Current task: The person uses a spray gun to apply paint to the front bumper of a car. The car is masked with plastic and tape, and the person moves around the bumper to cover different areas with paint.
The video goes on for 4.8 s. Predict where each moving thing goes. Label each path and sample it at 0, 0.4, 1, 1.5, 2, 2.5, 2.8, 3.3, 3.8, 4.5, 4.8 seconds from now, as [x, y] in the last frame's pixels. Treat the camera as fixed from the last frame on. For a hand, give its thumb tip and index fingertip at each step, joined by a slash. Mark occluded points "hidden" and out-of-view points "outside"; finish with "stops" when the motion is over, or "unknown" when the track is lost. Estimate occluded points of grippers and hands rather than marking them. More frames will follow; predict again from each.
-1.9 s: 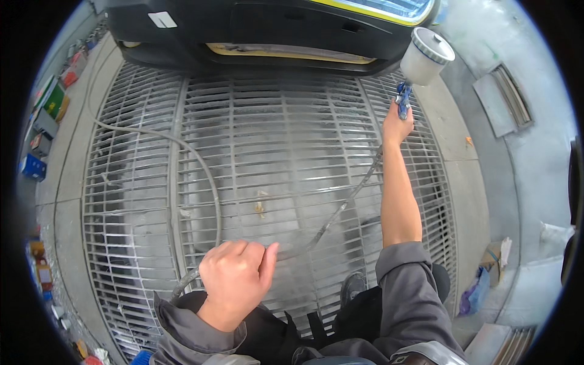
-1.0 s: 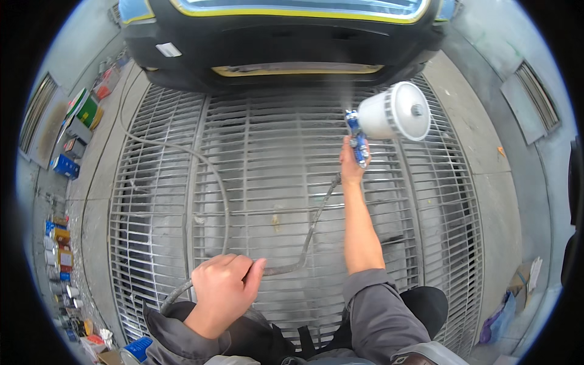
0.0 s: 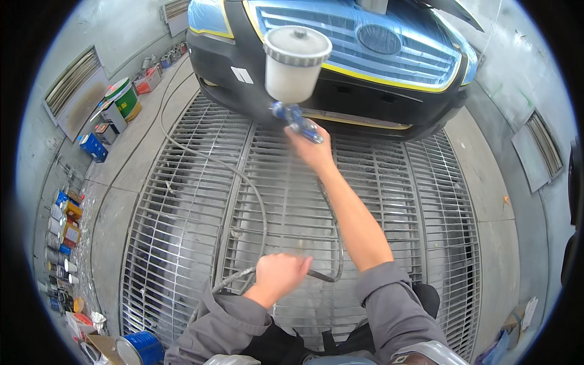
blue spray gun with white cup: [292, 93] [392, 94] [470, 90] outside outside outside outside [225, 9] [215, 18] [163, 15] [164, 37]
long gray air hose: [310, 273] [351, 287] [284, 343] hidden hidden [50, 98] [58, 98] [58, 104] [58, 123] [70, 125] [82, 132]
left hand: [309, 260]/[292, 271] [349, 282]/[331, 284] [272, 354]/[254, 344] unknown
right hand: [286, 130]/[292, 131] [376, 127]/[380, 133] [454, 117]/[456, 128] [239, 21]/[239, 31] outside outside outside [186, 42]/[186, 52] [179, 43]/[183, 48] [146, 31]/[153, 30] [147, 53]/[154, 53]

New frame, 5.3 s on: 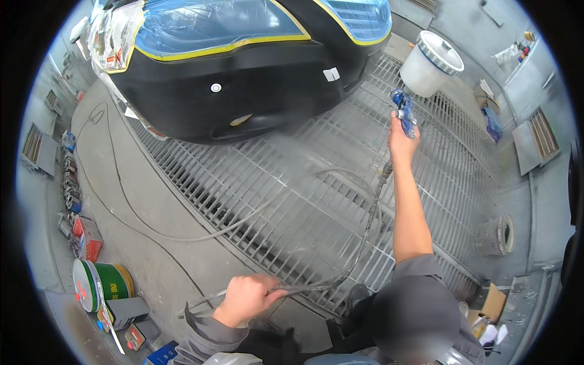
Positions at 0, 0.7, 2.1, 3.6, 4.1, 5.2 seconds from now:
blue spray gun with white cup: [415, 86] [263, 146] [376, 153] [278, 184] [210, 182] [160, 161]
long gray air hose: [291, 289] [287, 291] [315, 270] [165, 289] [139, 280] [147, 283]
left hand: [284, 295]/[275, 286] [283, 298]/[271, 292] [317, 280]/[308, 274] [156, 281]/[157, 274] [134, 288]/[132, 281] [142, 281]/[142, 274]
right hand: [388, 115]/[390, 123] [266, 177]/[269, 168] [353, 153]/[348, 158] [249, 195]/[248, 200] [196, 198]/[196, 203] [153, 184]/[161, 180]

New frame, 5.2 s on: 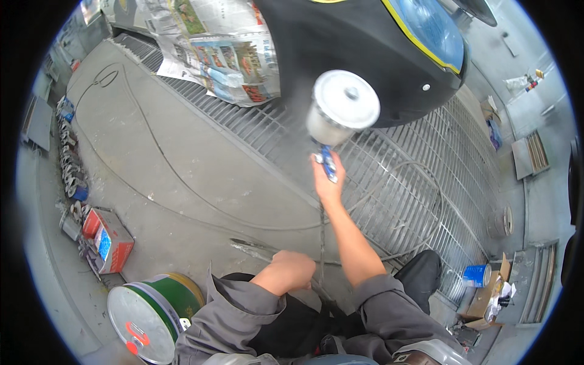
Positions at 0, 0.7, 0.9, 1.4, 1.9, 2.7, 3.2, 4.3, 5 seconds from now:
blue spray gun with white cup: [330, 130] [453, 151] [469, 146] [285, 5] [454, 65] outside outside [496, 190] [422, 161]
long gray air hose: [318, 287] [320, 292] [318, 291] [312, 266] [321, 276] [329, 255] [329, 261] [330, 284] [317, 289]
left hand: [307, 288]/[297, 279] [308, 285]/[306, 277] [305, 285]/[303, 276] [306, 270]/[298, 264] [312, 279]/[303, 274] [321, 267]/[311, 261] [320, 274]/[313, 270] [318, 279]/[319, 274] [305, 288]/[296, 282]
right hand: [313, 157]/[320, 153] [423, 170]/[422, 177] [433, 166]/[433, 169] [274, 53]/[281, 56] [421, 97]/[424, 112] [288, 6]/[295, 9] outside/[363, 7] [463, 208]/[459, 208] [399, 185]/[395, 182]

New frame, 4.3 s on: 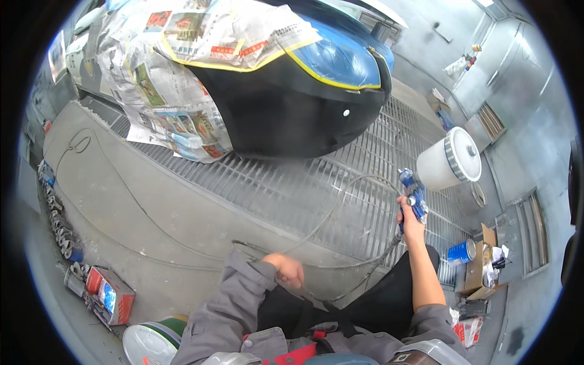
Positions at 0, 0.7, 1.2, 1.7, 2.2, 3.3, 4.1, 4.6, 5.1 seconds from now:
blue spray gun with white cup: [430, 175] [362, 172] [362, 174] [386, 176] [395, 180] [375, 169] [375, 174] [375, 174] [388, 180]
long gray air hose: [308, 293] [299, 300] [305, 301] [298, 299] [292, 293] [293, 297] [296, 296] [299, 295] [306, 291]
left hand: [297, 290]/[298, 287] [287, 300]/[279, 297] [299, 303]/[293, 297] [295, 305]/[285, 302] [285, 297]/[280, 293] [287, 299]/[283, 294] [290, 299]/[287, 293] [292, 298]/[289, 293] [296, 297]/[291, 294]
right hand: [402, 200]/[400, 200] [346, 197]/[342, 196] [349, 195]/[344, 192] [367, 188]/[364, 183] [374, 191]/[371, 185] [358, 192]/[355, 194] [358, 192]/[355, 190] [357, 192]/[355, 189] [366, 194]/[364, 186]

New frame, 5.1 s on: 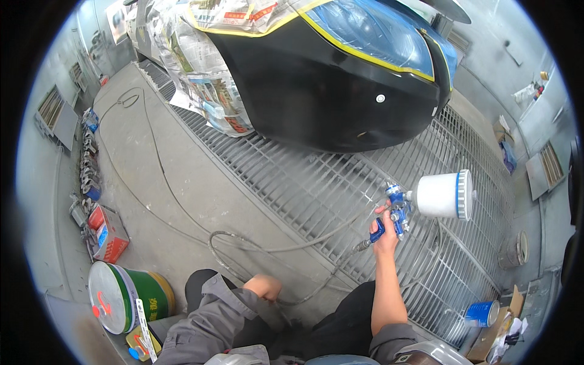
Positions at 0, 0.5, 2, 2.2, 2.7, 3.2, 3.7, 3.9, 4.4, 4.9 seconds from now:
blue spray gun with white cup: [420, 201] [406, 198] [385, 194] [393, 193] [397, 192] [399, 192] [439, 212] [441, 214] [437, 210] [332, 194]
long gray air hose: [285, 302] [287, 303] [284, 302] [285, 302] [280, 303] [281, 304] [284, 302] [284, 303] [279, 297] [307, 303]
left hand: [271, 304]/[267, 299] [270, 302]/[269, 299] [272, 302]/[274, 300] [273, 301]/[274, 298] [270, 302]/[269, 298] [272, 304]/[271, 298] [275, 304]/[271, 299] [276, 305]/[271, 299] [275, 299]/[271, 292] [298, 301]/[290, 293]
right hand: [387, 212]/[388, 201] [375, 213]/[375, 201] [361, 215]/[359, 215] [365, 215]/[364, 214] [371, 211]/[368, 212] [372, 211]/[369, 211] [408, 215]/[410, 207] [411, 216]/[412, 208] [409, 215]/[409, 208] [340, 223]/[349, 208]

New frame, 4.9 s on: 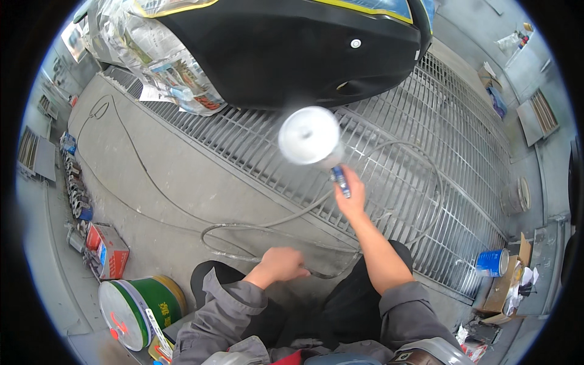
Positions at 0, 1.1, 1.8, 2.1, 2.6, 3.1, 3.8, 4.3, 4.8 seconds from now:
blue spray gun with white cup: [323, 153] [238, 151] [329, 132] [227, 82] [385, 109] [228, 11] outside [472, 22] [485, 2]
long gray air hose: [316, 275] [273, 268] [271, 284] [278, 263] [282, 278] [295, 278] [251, 307] outside [474, 310]
left hand: [307, 275]/[296, 268] [264, 272]/[260, 267] [263, 277]/[260, 270] [268, 270]/[263, 266] [271, 273]/[269, 266] [285, 289]/[282, 283] [243, 328]/[245, 312] outside [472, 325]/[459, 323]
right hand: [336, 183]/[343, 166] [259, 176]/[256, 155] [294, 162]/[299, 159] [223, 127]/[230, 119] [340, 140]/[343, 143] [209, 59]/[218, 57] [132, 22]/[146, 18] [452, 44]/[450, 55] [492, 25]/[484, 27]

